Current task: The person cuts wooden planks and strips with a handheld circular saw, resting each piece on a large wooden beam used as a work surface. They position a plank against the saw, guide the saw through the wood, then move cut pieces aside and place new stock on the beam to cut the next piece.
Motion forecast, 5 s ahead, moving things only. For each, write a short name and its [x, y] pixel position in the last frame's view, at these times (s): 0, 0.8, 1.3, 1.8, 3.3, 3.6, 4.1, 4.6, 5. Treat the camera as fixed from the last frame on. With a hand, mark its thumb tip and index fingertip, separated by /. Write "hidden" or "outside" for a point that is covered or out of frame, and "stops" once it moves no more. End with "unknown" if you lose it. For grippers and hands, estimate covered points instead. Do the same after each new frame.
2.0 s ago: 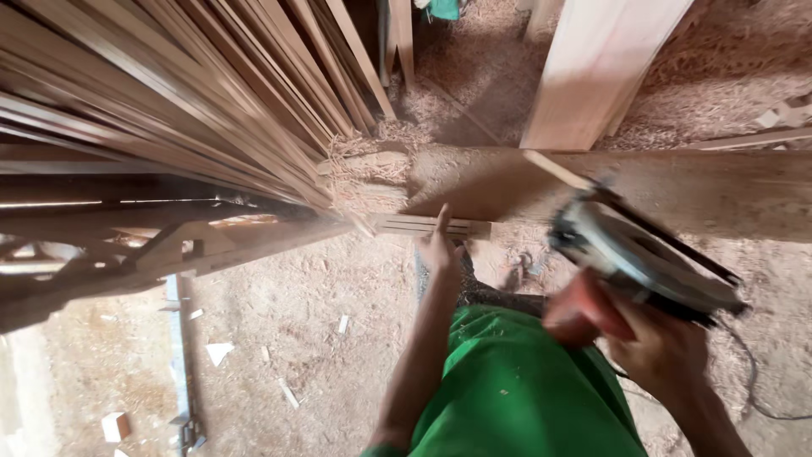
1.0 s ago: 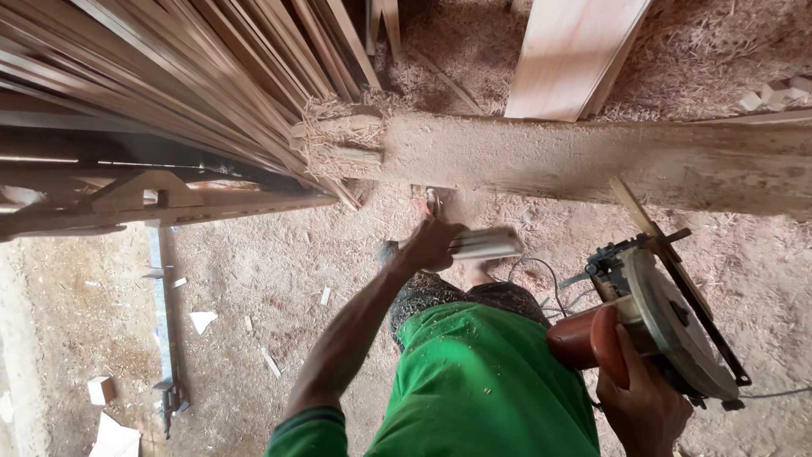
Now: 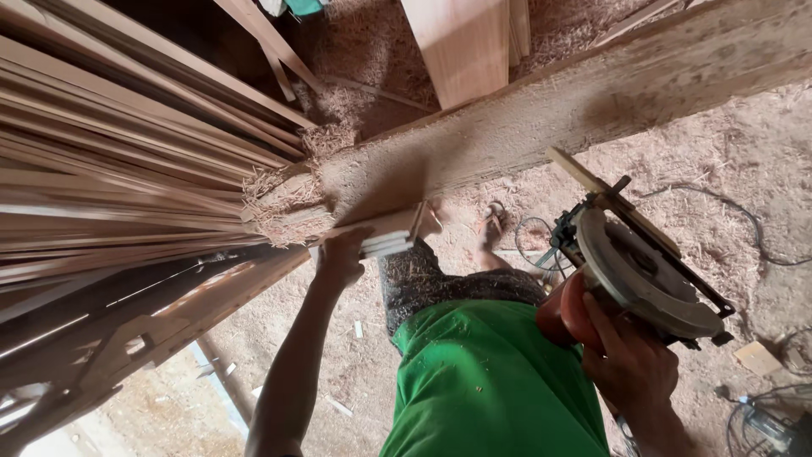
circular saw with red handle: [628, 279] [601, 264] [515, 234] [477, 234] [419, 232] [404, 238] [370, 249] [313, 274] [414, 231]
notched wooden plank with slotted ends: [374, 236] [363, 226] [327, 239] [284, 257] [186, 302] stops
left hand: [358, 260]/[372, 229] [369, 246]/[375, 222] [367, 239]/[367, 222] [347, 242]/[337, 216] [376, 260]/[363, 239] [364, 264]/[351, 243] [340, 268]/[330, 256] [280, 295]/[269, 283] [375, 277]/[381, 269]
right hand: [595, 336]/[586, 297] [576, 324]/[562, 287] [524, 291]/[500, 263] [500, 280]/[479, 255] [453, 265]/[449, 252] [435, 270]/[430, 258] [387, 285]/[380, 274] [323, 311]/[306, 299] [444, 277]/[429, 262]

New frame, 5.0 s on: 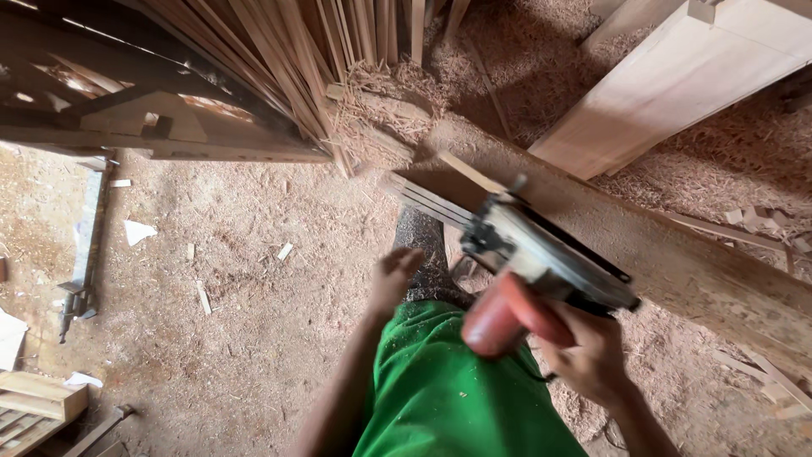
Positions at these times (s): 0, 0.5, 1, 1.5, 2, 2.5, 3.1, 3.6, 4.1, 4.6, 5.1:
circular saw with red handle: [543, 267] [523, 272] [486, 252] [433, 224] [421, 219] [385, 205] [621, 327] [640, 446] [627, 410] [588, 371] [523, 388]
notched wooden plank with slotted ends: [434, 206] [434, 206] [434, 206] [434, 206] [434, 206] [434, 206] [434, 206] [478, 221] [412, 289] [286, 337] [6, 443]
left hand: [418, 253]/[423, 249] [463, 258]/[455, 231] [431, 239]/[425, 214] [380, 215]/[375, 193] [366, 208]/[365, 186] [327, 189]/[324, 167] [366, 160]/[373, 179] [408, 160]/[421, 164] [375, 242]/[372, 233] [281, 333]/[283, 319] [199, 433]/[205, 416]
right hand: [536, 321]/[536, 301] [536, 326]/[534, 303] [496, 301]/[499, 289] [441, 273]/[443, 263] [417, 262]/[418, 251] [382, 248]/[379, 213] [585, 369]/[588, 340] outside/[606, 438] [585, 444]/[595, 415] [560, 407]/[558, 384] [510, 406]/[502, 393]

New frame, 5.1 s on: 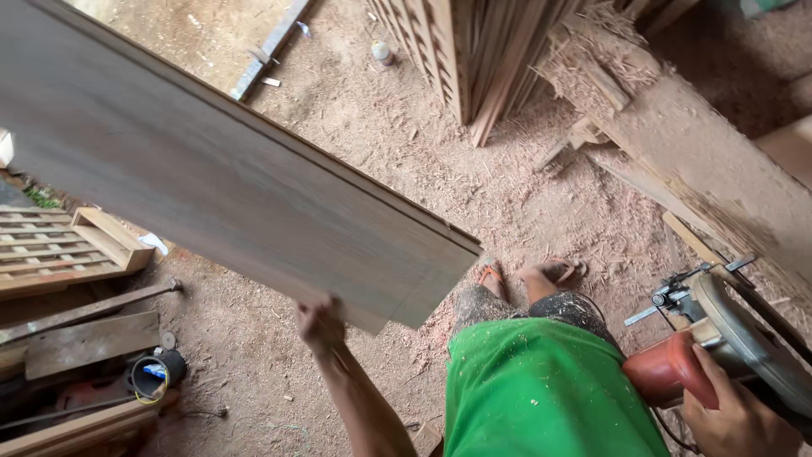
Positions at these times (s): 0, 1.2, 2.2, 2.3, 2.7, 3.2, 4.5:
circular saw with red handle: [726, 349] [786, 452] outside outside [725, 239] [722, 225] [627, 171]
notched wooden plank with slotted ends: [222, 171] [659, 194] [637, 144] stops
left hand: [311, 287]/[312, 279] [592, 200]/[591, 180] [588, 125]/[597, 97] [577, 136]/[572, 111] [652, 200]/[640, 167] [638, 195]/[638, 168] [565, 140]/[557, 131]
right hand: [692, 369]/[695, 347] outside/[761, 438] [805, 347]/outside [775, 318]/[805, 289] [717, 290]/[725, 263] [722, 267]/[727, 251] [617, 214]/[628, 178]

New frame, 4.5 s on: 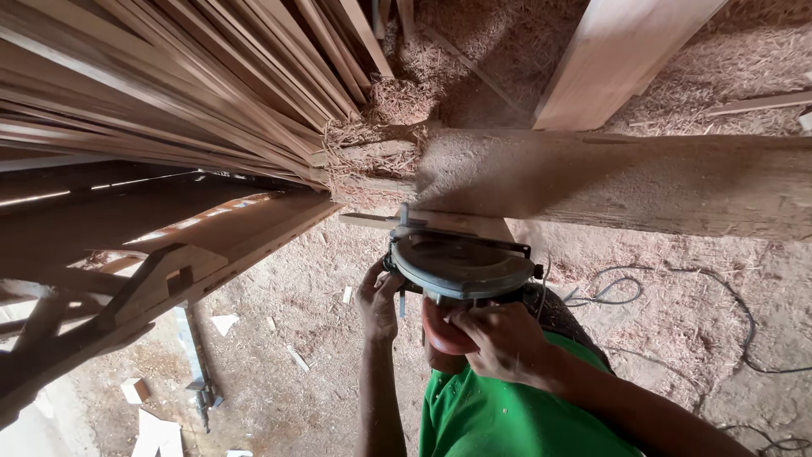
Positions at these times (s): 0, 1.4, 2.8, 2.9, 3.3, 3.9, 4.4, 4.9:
circular saw with red handle: [459, 273] [613, 298] [533, 282] [528, 283] [504, 278] [452, 273] [430, 269] [438, 293]
left hand: [399, 275]/[391, 257] [504, 288]/[476, 259] [471, 284]/[458, 259] [467, 284]/[455, 257] [445, 284]/[433, 256] [392, 276]/[379, 254] [375, 275]/[361, 256] [339, 306]/[339, 281]
right hand: [470, 350]/[454, 317] [608, 364]/[602, 335] [570, 353]/[553, 331] [563, 351]/[549, 331] [535, 343]/[522, 323] [478, 337]/[464, 317] [447, 328]/[443, 324] [463, 351]/[432, 335]

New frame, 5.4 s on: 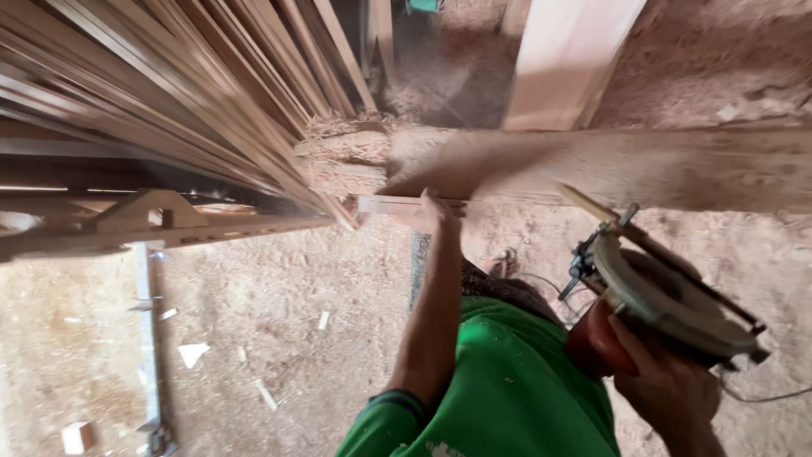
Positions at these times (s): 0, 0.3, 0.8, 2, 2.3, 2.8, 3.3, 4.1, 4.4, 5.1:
circular saw with red handle: [653, 311] [680, 320] [676, 318] [633, 270] [530, 228] [498, 221] [469, 219] [420, 220] [409, 222] [391, 222]
notched wooden plank with slotted ends: [409, 207] [417, 222] [465, 244] [430, 205] [411, 195] stops
left hand: [428, 174]/[392, 203] [431, 210]/[389, 225] [471, 258]/[464, 234] [411, 209]/[422, 186] [429, 232]/[397, 217] [446, 236]/[430, 213] [420, 233]/[408, 212] [369, 239]/[364, 218] [356, 237]/[353, 220] [333, 229]/[332, 218]
right hand: [630, 353]/[615, 318] [643, 371]/[643, 336] [640, 362]/[643, 325] [620, 313]/[621, 283] [547, 280]/[540, 253] [528, 262]/[524, 244] [492, 260]/[486, 246] [424, 258]/[415, 245] [418, 275]/[402, 245] [394, 271]/[382, 247]

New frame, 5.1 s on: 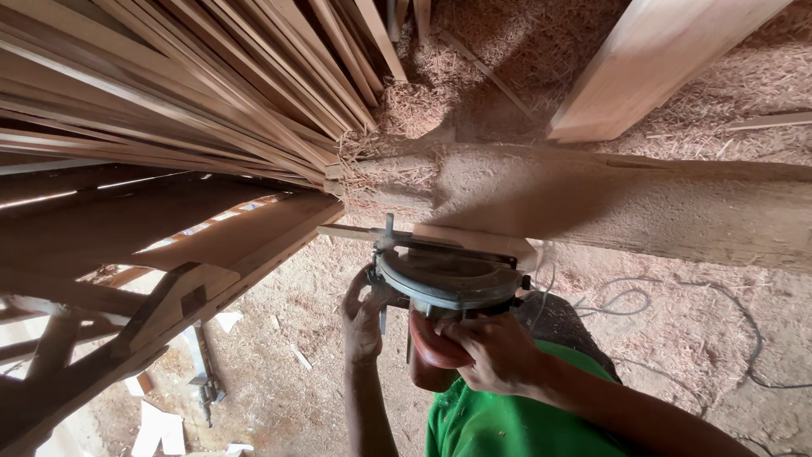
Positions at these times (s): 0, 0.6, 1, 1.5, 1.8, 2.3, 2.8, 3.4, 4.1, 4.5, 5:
circular saw with red handle: [447, 287] [428, 308] [621, 315] [574, 302] [550, 299] [518, 300] [497, 296] [447, 289] [410, 319] [637, 320] [726, 371]
left hand: [381, 290]/[375, 263] [326, 312]/[313, 286] [459, 312]/[444, 284] [497, 305]/[471, 267] [480, 303]/[464, 269] [453, 301]/[439, 275] [432, 301]/[416, 274] [386, 292]/[373, 266] [327, 321]/[299, 316] [550, 273]/[529, 283] [652, 312]/[631, 302]
right hand: [455, 358]/[442, 332] [449, 381]/[430, 354] [615, 383]/[610, 356] [598, 373]/[582, 344] [579, 372]/[566, 351] [547, 373]/[532, 351] [527, 361]/[521, 347] [472, 354]/[455, 336] [447, 399]/[412, 369] [621, 400]/[625, 364] [689, 434]/[711, 405]

